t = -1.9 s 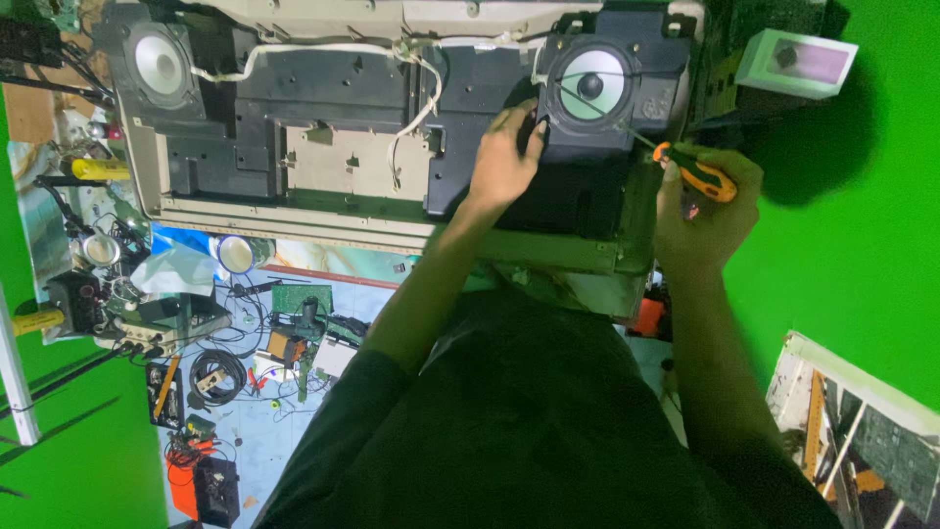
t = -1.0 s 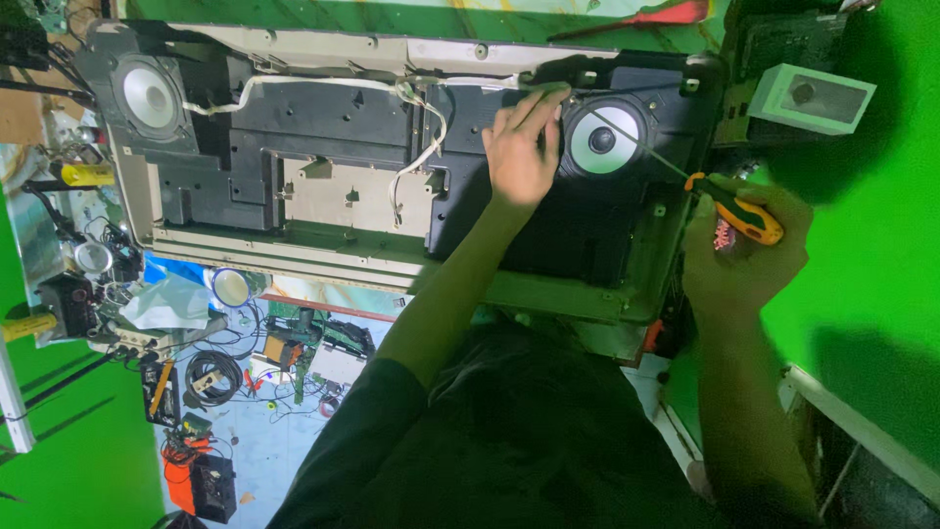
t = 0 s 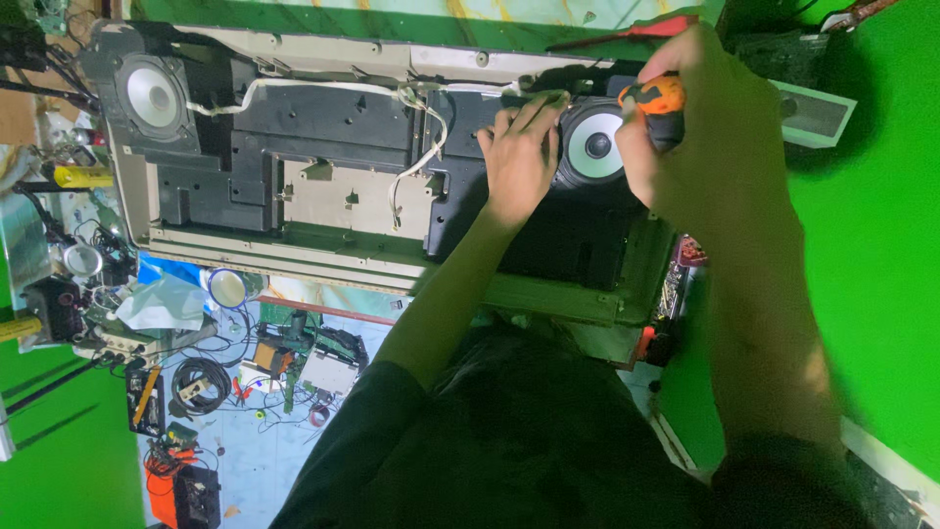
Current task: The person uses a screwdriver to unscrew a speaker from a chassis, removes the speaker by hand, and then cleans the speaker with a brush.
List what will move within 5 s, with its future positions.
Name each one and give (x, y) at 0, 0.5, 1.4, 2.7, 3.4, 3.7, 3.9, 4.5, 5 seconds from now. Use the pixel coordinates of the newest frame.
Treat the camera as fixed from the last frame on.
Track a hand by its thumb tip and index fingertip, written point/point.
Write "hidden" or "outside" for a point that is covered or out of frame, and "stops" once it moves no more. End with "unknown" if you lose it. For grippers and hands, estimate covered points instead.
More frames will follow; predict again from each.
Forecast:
orange and black screwdriver: (643, 97) (653, 101) (656, 71) (577, 137) (630, 73) (640, 70) (634, 72) (615, 66) (626, 61)
left hand: (550, 130)/(564, 98) (548, 131)/(561, 92) (567, 109)/(588, 98) (554, 127)/(560, 116) (585, 108)/(600, 93) (586, 107)/(599, 93) (583, 106)/(590, 93) (577, 103)/(590, 83) (575, 103)/(596, 86)
right hand: (637, 117)/(656, 83) (624, 100)/(660, 83) (622, 73)/(666, 50) (579, 165)/(565, 118) (607, 85)/(627, 55) (621, 91)/(634, 55) (619, 92)/(624, 38) (589, 66)/(626, 46) (604, 52)/(652, 20)

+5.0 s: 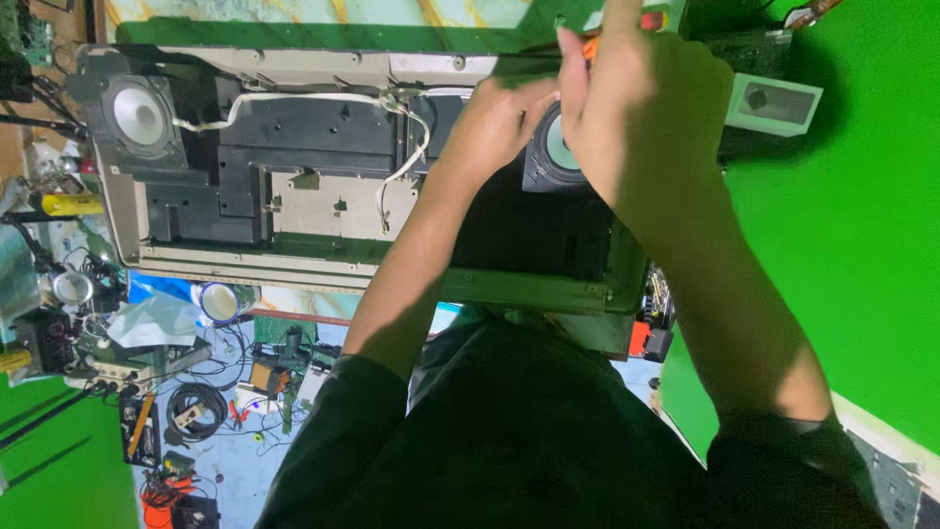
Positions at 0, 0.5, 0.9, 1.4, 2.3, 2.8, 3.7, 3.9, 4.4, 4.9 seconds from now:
orange and black screwdriver: (590, 51) (575, 51) (561, 73) (568, 92) (577, 101) (574, 114) (589, 107) (589, 100) (595, 97) (599, 93)
left hand: (551, 99)/(569, 82) (547, 101)/(558, 79) (544, 98)/(539, 102) (559, 106)/(569, 90) (554, 113)/(557, 93) (545, 118)/(549, 99) (553, 114)/(560, 94) (553, 114)/(560, 93) (530, 123)/(542, 86) (534, 116)/(540, 98)
right hand: (570, 44)/(611, 13) (552, 46)/(580, 32) (552, 89)/(574, 64) (584, 109)/(591, 79) (558, 122)/(579, 50) (557, 130)/(578, 70) (566, 123)/(590, 48) (580, 125)/(606, 25) (569, 108)/(593, 31) (597, 120)/(615, 14)

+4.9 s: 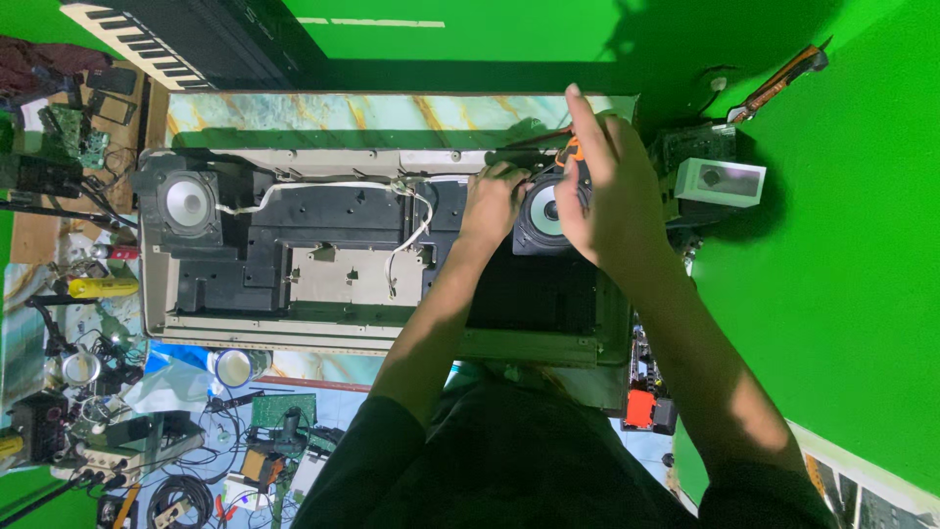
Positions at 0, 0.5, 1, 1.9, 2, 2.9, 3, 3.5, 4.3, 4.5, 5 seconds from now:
orange and black screwdriver: (570, 151) (578, 158) (589, 164) (682, 200) (690, 211) (637, 298) (612, 304) (492, 395) (498, 423) (496, 427) (501, 415)
small metal screw: hidden hidden hidden (520, 183) (517, 193) (458, 288) (440, 305) (366, 362) (416, 351) (420, 353) hidden
left hand: (524, 188)/(528, 173) (526, 188)/(530, 175) (527, 185)/(528, 176) (516, 193)/(519, 180) (512, 197)/(517, 192) (448, 292)/(457, 280) (433, 308)/(440, 299) (358, 364)/(363, 358) (414, 353)/(413, 347) (417, 352)/(413, 344) (409, 351)/(411, 350)
right hand: (571, 172)/(576, 98) (559, 166)/(574, 113) (575, 173)/(591, 141) (713, 198)/(754, 190) (730, 210)/(767, 206) (676, 300)/(703, 283) (650, 310)/(679, 290) (515, 400)/(546, 385) (516, 424)/(535, 429) (509, 432)/(539, 423) (515, 418)/(532, 412)

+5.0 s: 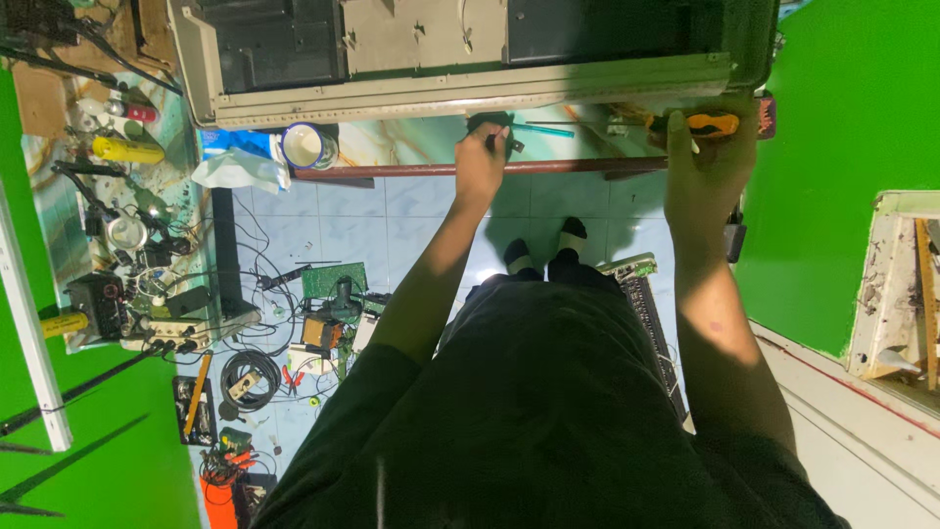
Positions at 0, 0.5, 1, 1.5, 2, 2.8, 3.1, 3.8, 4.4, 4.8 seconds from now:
orange and black screwdriver: (655, 123) (625, 75) outside outside outside outside outside (474, 144) (457, 164) (507, 141)
small metal clip: hidden hidden hidden hidden hidden outside outside (529, 159) hidden hidden
left hand: (504, 127)/(504, 131) (589, 75)/(589, 62) outside outside outside outside (580, 3)/(587, 3) (472, 157)/(479, 147) (458, 168)/(464, 158) (507, 120)/(511, 109)
right hand: (676, 121)/(702, 102) (649, 103)/(673, 99) outside outside outside outside outside (532, 159)/(531, 152) (500, 167)/(501, 166) (509, 171)/(520, 151)

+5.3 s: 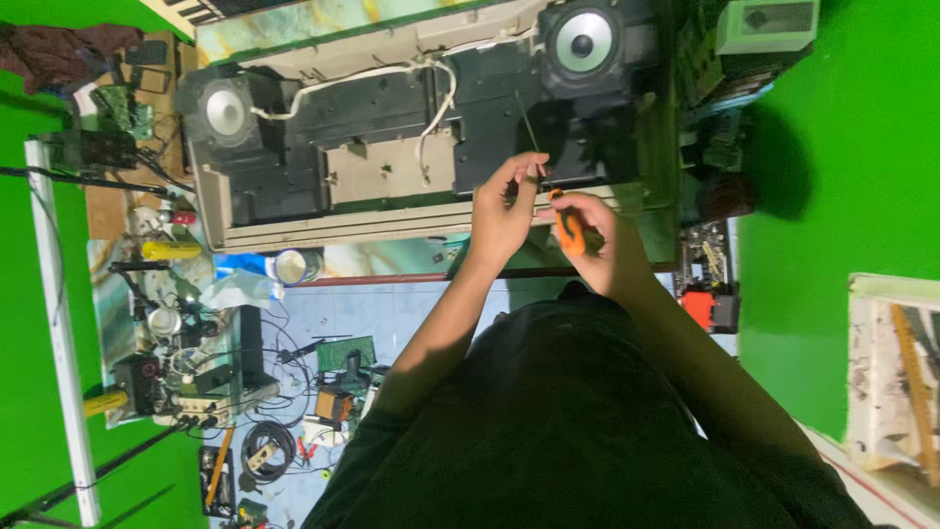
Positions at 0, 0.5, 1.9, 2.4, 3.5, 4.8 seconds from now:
orange and black screwdriver: (560, 201) (659, 132) (714, 27) outside outside hidden
left hand: (534, 172)/(544, 155) (619, 127)/(617, 108) (601, 50)/(600, 25) (612, 41)/(602, 26) (605, 37)/(604, 6) (630, 3)/outside
right hand: (559, 235)/(558, 206) (657, 142)/(672, 123) (712, 42)/(729, 25) outside outside outside

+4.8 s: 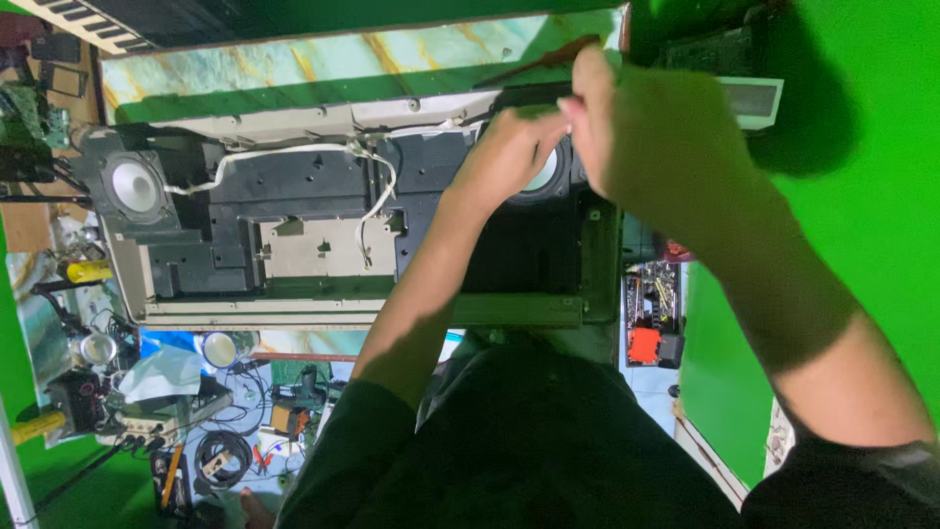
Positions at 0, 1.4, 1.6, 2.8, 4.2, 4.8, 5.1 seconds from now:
orange and black screwdriver: hidden (592, 104) (589, 97) (604, 85) (613, 113) (610, 102) (625, 101)
left hand: (567, 132)/(579, 121) (573, 126)/(586, 114) (572, 124)/(587, 111) (574, 116)/(579, 100) (583, 125)/(591, 114) (574, 120)/(586, 105) (583, 121)/(586, 105)
right hand: (567, 103)/(592, 94) (571, 103)/(599, 91) (581, 106)/(605, 75) (550, 91)/(613, 54) (595, 121)/(605, 45) (589, 117)/(607, 56) (613, 118)/(630, 50)

